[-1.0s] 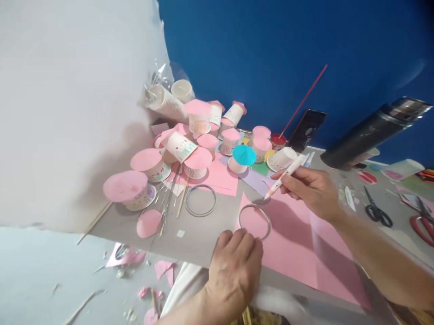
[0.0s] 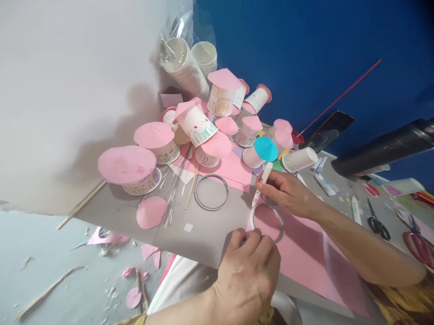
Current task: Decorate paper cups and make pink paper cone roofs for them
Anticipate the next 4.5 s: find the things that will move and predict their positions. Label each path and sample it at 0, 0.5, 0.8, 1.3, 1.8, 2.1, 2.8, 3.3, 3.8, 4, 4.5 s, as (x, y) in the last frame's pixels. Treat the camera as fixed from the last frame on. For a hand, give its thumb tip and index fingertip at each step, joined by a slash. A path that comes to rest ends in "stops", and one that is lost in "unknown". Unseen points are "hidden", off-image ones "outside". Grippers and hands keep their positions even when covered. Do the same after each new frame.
white marker with pink tip: (262, 185) (283, 183) (301, 198) (327, 242) (321, 283) (309, 288) (273, 277) outside outside outside (339, 277)
metal ring: (267, 223) (265, 222) (262, 220) (260, 216) (260, 217) (260, 216) (265, 219) (263, 220) (260, 216) (259, 211) (217, 209)
left hand: (267, 257)/(271, 260) (266, 254)/(273, 251) (264, 250)/(275, 251) (265, 243)/(276, 246) (263, 240)/(278, 236) (260, 232)/(274, 225) (268, 245)/(290, 224) (277, 238)/(285, 232) (272, 244)/(292, 211) (267, 240)/(291, 208) (223, 233)/(247, 198)
right hand: (256, 182)/(260, 192) (277, 182)/(280, 192) (295, 195)/(294, 203) (315, 239)/(308, 240) (306, 272)/(300, 270) (295, 276)/(290, 274) (268, 264)/(260, 255) (283, 300)/(280, 297) (353, 319)/(351, 309) (354, 308)/(357, 299) (328, 274)/(327, 259)

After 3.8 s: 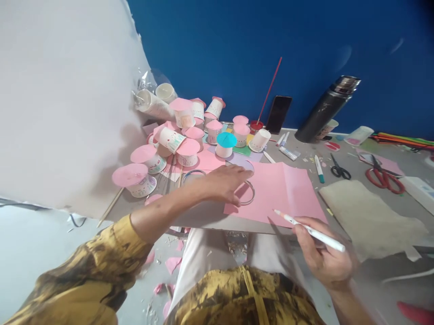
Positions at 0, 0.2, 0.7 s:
white marker with pink tip: (311, 231) (306, 225) (292, 209)
metal ring: (241, 192) (242, 190) (209, 193)
left hand: (239, 201)/(252, 177) (240, 202)/(253, 176) (202, 202)/(213, 175)
right hand: (296, 227)/(294, 223) (295, 220)/(292, 213) (287, 212)/(281, 200)

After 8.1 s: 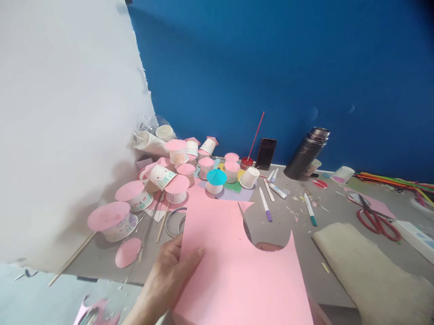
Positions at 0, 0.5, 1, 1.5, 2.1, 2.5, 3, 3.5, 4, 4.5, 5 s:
large pink paper sheet: (237, 271) (233, 272) (229, 275) (222, 274) (212, 270) (207, 270) (201, 272) stops
black-handled scissors: hidden hidden (251, 244) (252, 248) (251, 248) (253, 253) stops
left hand: (208, 246)/(210, 240) (206, 242)/(207, 232) (205, 243)/(207, 232) (203, 245)/(206, 230) (196, 244)/(202, 225) (192, 246)/(198, 229) (193, 247)/(200, 231) (193, 252)/(203, 233) (192, 252)/(204, 232) (193, 253)/(203, 236) (190, 252)/(202, 227)

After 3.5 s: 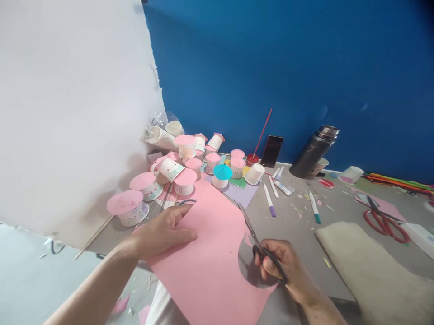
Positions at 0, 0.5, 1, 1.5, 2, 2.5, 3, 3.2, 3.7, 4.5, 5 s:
large pink paper sheet: (207, 255) (207, 256) (209, 256) (208, 256) (208, 257) (208, 256) (207, 256) (208, 256) (221, 268) (233, 209) (225, 214)
black-handled scissors: (258, 245) (258, 244) (257, 245) (257, 244) (257, 244) (257, 244) (256, 244) (260, 242) (287, 204) (312, 215) (302, 256)
left hand: (200, 236)/(209, 220) (200, 236)/(210, 220) (200, 237)/(209, 223) (197, 236)/(208, 216) (197, 237)/(206, 217) (199, 236)/(209, 219) (197, 236)/(207, 219) (199, 237)/(209, 221) (231, 240)/(243, 232) (268, 252)/(278, 265) (267, 226)/(263, 241)
right hand: (261, 260)/(258, 268) (259, 258)/(257, 267) (258, 259)/(259, 269) (259, 259)/(254, 268) (259, 259)/(254, 268) (257, 259)/(255, 268) (257, 257)/(257, 268) (263, 254)/(255, 263) (295, 220)/(276, 217) (293, 220)/(294, 222) (305, 267)/(286, 268)

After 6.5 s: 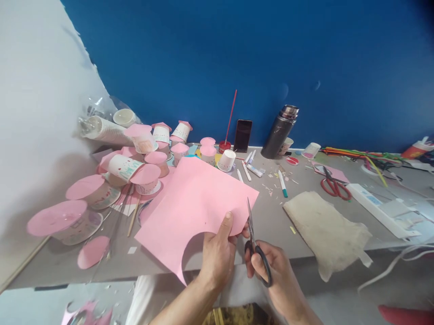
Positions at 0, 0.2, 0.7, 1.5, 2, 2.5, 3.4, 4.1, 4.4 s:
large pink paper sheet: (195, 209) (194, 208) (192, 208) (185, 209) stops
black-handled scissors: (253, 242) (253, 242) (252, 244) (249, 253) (247, 253) (246, 255) (243, 261) stops
left hand: (237, 213)/(235, 217) (235, 213)/(237, 220) (233, 214)/(237, 220) (224, 219)/(231, 235) (223, 221)/(232, 242) (219, 225)/(229, 251) (214, 232)/(219, 259) (214, 240)/(220, 261) (214, 239)/(220, 263)
right hand: (251, 253)/(245, 267) (249, 254)/(250, 271) (248, 259)/(252, 274) (245, 267)/(247, 282) (243, 267)/(247, 282) (242, 271)/(245, 283) (239, 280)/(247, 292) (243, 277)/(244, 291) (242, 276)/(245, 290)

